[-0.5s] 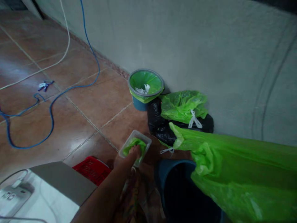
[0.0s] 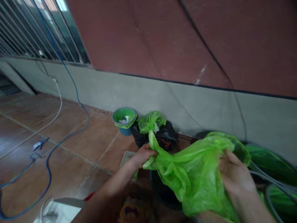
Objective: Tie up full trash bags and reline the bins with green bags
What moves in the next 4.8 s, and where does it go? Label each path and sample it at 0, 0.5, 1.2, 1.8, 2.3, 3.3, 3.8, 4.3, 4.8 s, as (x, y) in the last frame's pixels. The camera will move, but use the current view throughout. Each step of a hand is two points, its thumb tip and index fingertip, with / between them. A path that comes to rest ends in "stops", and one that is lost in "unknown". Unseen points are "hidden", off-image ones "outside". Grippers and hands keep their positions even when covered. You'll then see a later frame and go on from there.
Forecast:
empty green bin liner: (195, 173) (185, 167) (165, 166) (166, 173) (169, 178) (174, 174) (176, 180) (181, 185) (184, 194)
left hand: (160, 150)/(159, 147) (161, 147)/(160, 144) (140, 133)/(137, 136) (171, 152)/(164, 154) (170, 158)/(164, 160) (153, 161)/(153, 161) (151, 161)/(151, 156) (173, 173)/(167, 174) (173, 175)/(175, 176)

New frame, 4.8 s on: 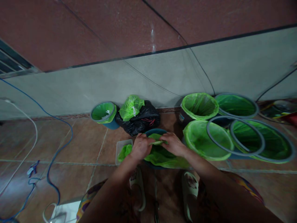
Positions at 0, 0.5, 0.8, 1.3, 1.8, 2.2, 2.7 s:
empty green bin liner: (162, 156) (161, 153) (161, 154) (162, 156) (156, 148) (155, 152) (156, 147)
left hand: (151, 145)/(153, 145) (139, 140)/(139, 136) (135, 141)/(135, 139) (155, 141)/(157, 139) (134, 135)/(136, 134) (157, 140)/(160, 126) (141, 130)/(143, 130)
right hand: (162, 143)/(160, 143) (170, 142)/(168, 138) (176, 136)/(173, 134) (166, 139)/(163, 136) (175, 136)/(174, 134) (165, 139)/(164, 139) (179, 139)/(174, 137)

